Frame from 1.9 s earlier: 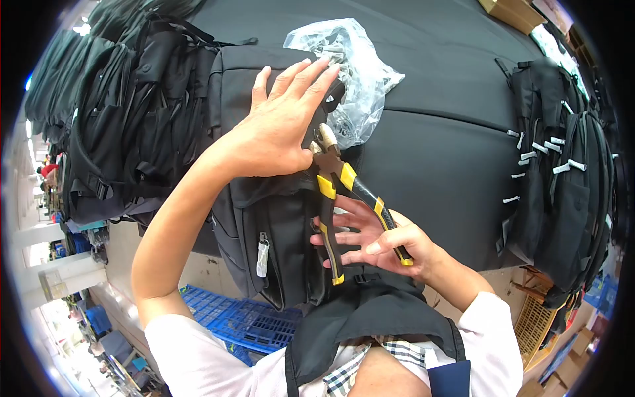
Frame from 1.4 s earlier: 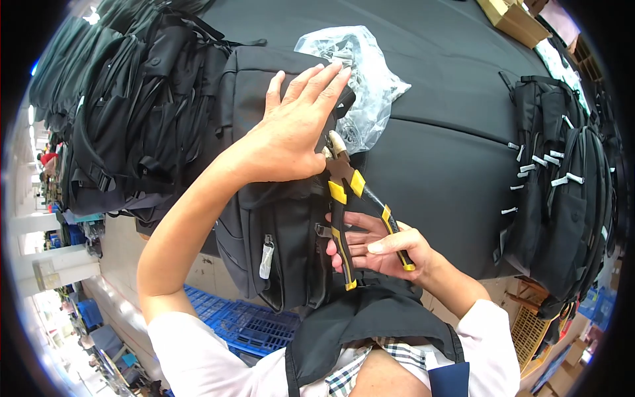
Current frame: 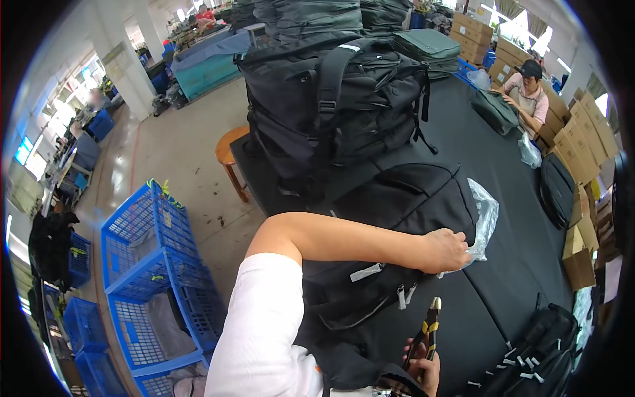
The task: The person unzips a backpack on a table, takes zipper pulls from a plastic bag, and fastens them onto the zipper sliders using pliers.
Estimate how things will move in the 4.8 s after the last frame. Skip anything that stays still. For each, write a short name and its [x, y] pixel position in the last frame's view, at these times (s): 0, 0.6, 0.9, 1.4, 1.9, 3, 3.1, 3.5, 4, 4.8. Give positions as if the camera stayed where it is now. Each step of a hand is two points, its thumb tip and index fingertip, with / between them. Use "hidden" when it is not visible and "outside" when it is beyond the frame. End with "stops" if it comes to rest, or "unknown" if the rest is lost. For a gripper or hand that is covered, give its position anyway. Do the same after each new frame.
black Samsonite backpack: [389, 233] [379, 248] [381, 247] [377, 244] [370, 246] [370, 260] [373, 260] [375, 259] [394, 200] [373, 197]
left hand: [450, 263]/[458, 255] [425, 304]/[429, 298] [426, 304]/[429, 298] [424, 305]/[428, 298] [404, 323]/[424, 318] [287, 274]/[287, 271] [290, 271]/[286, 267] [312, 270]/[299, 243] [530, 260]/[525, 169] [392, 147]/[394, 139]
right hand: [415, 361]/[420, 334] [410, 342]/[437, 329] [409, 341]/[436, 329] [415, 331]/[442, 319] [421, 325]/[445, 312] [455, 270]/[465, 257] [456, 273]/[467, 261] [459, 277]/[468, 267] [418, 294]/[416, 281] outside

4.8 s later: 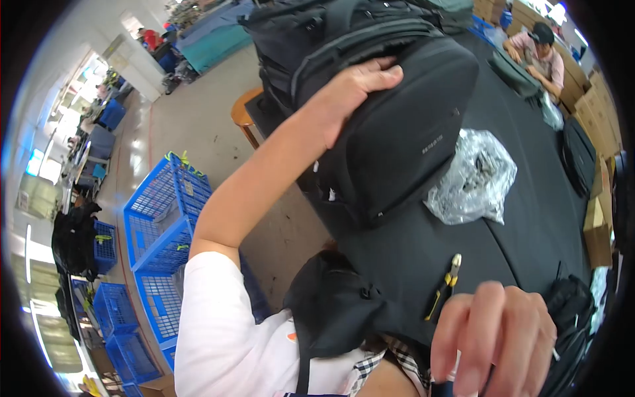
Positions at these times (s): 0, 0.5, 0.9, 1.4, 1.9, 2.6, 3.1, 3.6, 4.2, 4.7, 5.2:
black Samsonite backpack: [387, 124] [383, 122] [382, 117] [371, 110] [382, 114] [399, 117] [392, 105] [403, 107] [420, 116] [426, 121] [420, 118]
left hand: [401, 68]/[405, 68] [399, 92]/[391, 56] [389, 88]/[392, 82] [382, 156]/[364, 92] [359, 170]/[329, 122] [387, 165]/[374, 146] [391, 159]/[382, 146] [396, 162]/[390, 146] [383, 165]/[368, 139] [387, 162]/[370, 134] [382, 165]/[362, 134]

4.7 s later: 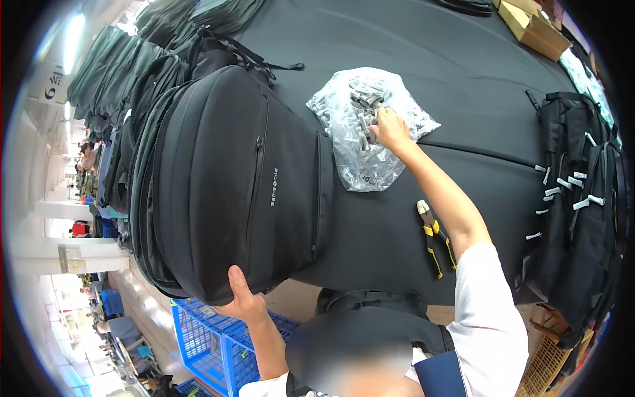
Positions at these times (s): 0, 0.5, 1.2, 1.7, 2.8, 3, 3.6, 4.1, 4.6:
black Samsonite backpack: [233, 184] [229, 186] [244, 191] [249, 213] [256, 208] [254, 204] [253, 203] [205, 220] [197, 232]
white-wrapped zipper pull: hidden hidden hidden [371, 256] [360, 268] [362, 269] [366, 271] [341, 233] [293, 155]
left hand: [232, 267]/[203, 261] [235, 269]/[201, 264] [232, 268]/[216, 256] [237, 285]/[211, 268] [235, 287]/[210, 268] [233, 284]/[209, 267] [232, 280]/[204, 263] [230, 276]/[212, 268] [234, 285]/[215, 277]
right hand: [369, 129]/[378, 118] [369, 144]/[372, 137] [391, 179]/[385, 166] [366, 262]/[363, 261] [363, 270]/[355, 267] [361, 273]/[356, 270] [356, 276]/[353, 277] [325, 239]/[326, 239] [280, 166]/[278, 164]

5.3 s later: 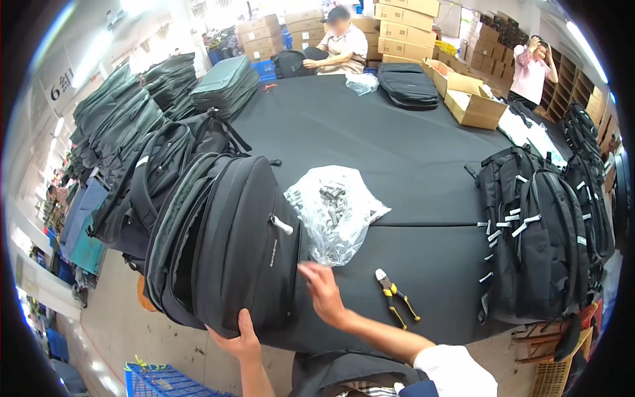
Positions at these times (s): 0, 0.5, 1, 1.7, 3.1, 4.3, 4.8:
black Samsonite backpack: [226, 243] [222, 246] [218, 255] [223, 278] [239, 246] [234, 245] [227, 255]
left hand: [240, 312]/[210, 303] [252, 312]/[229, 305] [249, 304]/[235, 299] [250, 307]/[245, 305] [243, 313]/[218, 308] [299, 271]/[302, 267] [294, 271]/[299, 270]
right hand: [309, 284]/[301, 268] [305, 311]/[309, 308] [297, 292]/[301, 289] [293, 309]/[294, 308] [296, 260]/[296, 255] [296, 283]/[301, 268] [391, 316]/[408, 293]

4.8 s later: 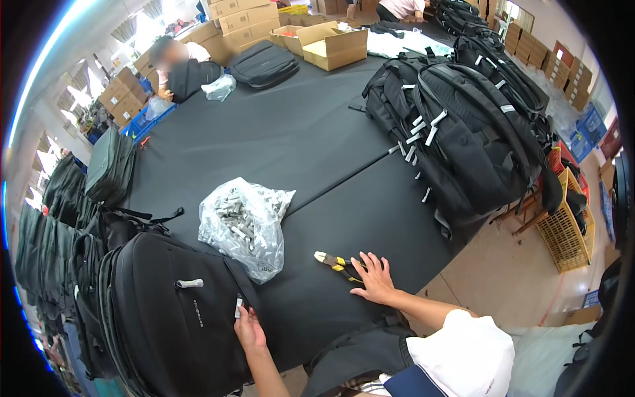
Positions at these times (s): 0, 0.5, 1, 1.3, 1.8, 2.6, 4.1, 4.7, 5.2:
yellow and black pliers: [342, 266] [342, 271] [278, 318] [273, 319] [262, 313] [263, 313] [262, 314] [259, 317] [257, 318]
left hand: [239, 305]/[243, 300] [241, 307]/[244, 302] [239, 308]/[246, 303] [241, 307]/[251, 304] [241, 308]/[254, 311] [251, 310]/[246, 301] [176, 349]/[137, 325] [153, 309]/[115, 274] [160, 330]/[150, 306]
right hand: [353, 288]/[354, 260] [352, 304]/[343, 288] [293, 347]/[287, 339] [287, 343]/[275, 330] [267, 338]/[258, 323] [269, 341]/[264, 333] [281, 338]/[273, 329] [278, 341]/[277, 338] [276, 342]/[276, 338]

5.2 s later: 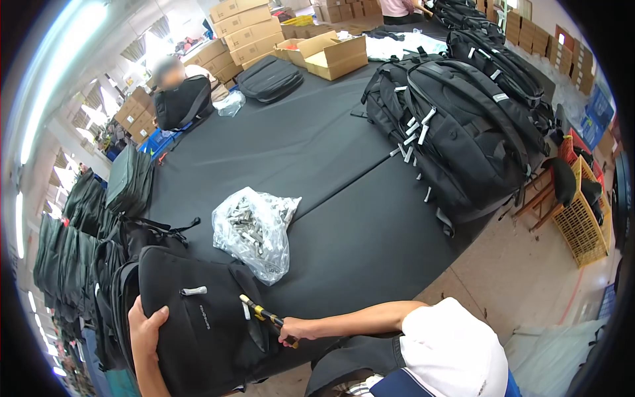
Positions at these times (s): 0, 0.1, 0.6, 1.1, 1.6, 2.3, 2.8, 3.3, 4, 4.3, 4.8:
black Samsonite backpack: [198, 320] [193, 324] [208, 325] [202, 316] [203, 314] [205, 313] [206, 315] [210, 313] [217, 307] [233, 321] [223, 325]
yellow and black pliers: [264, 316] [259, 310] [245, 309] [245, 342] [237, 337] [221, 323] [221, 323] [218, 322] [286, 323] [340, 276] [342, 285]
white-wrapped zipper pull: [195, 291] [195, 291] [195, 291] [195, 291] [195, 291] [210, 303] [212, 304] [210, 302] [240, 346] stops
left hand: [166, 311]/[160, 293] [162, 322]/[153, 302] [185, 360]/[169, 354] [189, 333]/[174, 328] [194, 333]/[176, 327] [200, 333]/[180, 325] [207, 335]/[184, 323] [208, 333]/[184, 319] [236, 337]/[214, 336] [239, 375]/[227, 364] [219, 375]/[196, 360]
right hand: [279, 338]/[280, 334] [276, 334]/[273, 329] [288, 321]/[260, 309] [294, 360]/[256, 347] [284, 359]/[250, 343] [273, 342]/[238, 320] [260, 343]/[240, 330] [259, 342]/[236, 332] [329, 328]/[301, 316] [374, 279]/[350, 266] [301, 267]/[291, 259]

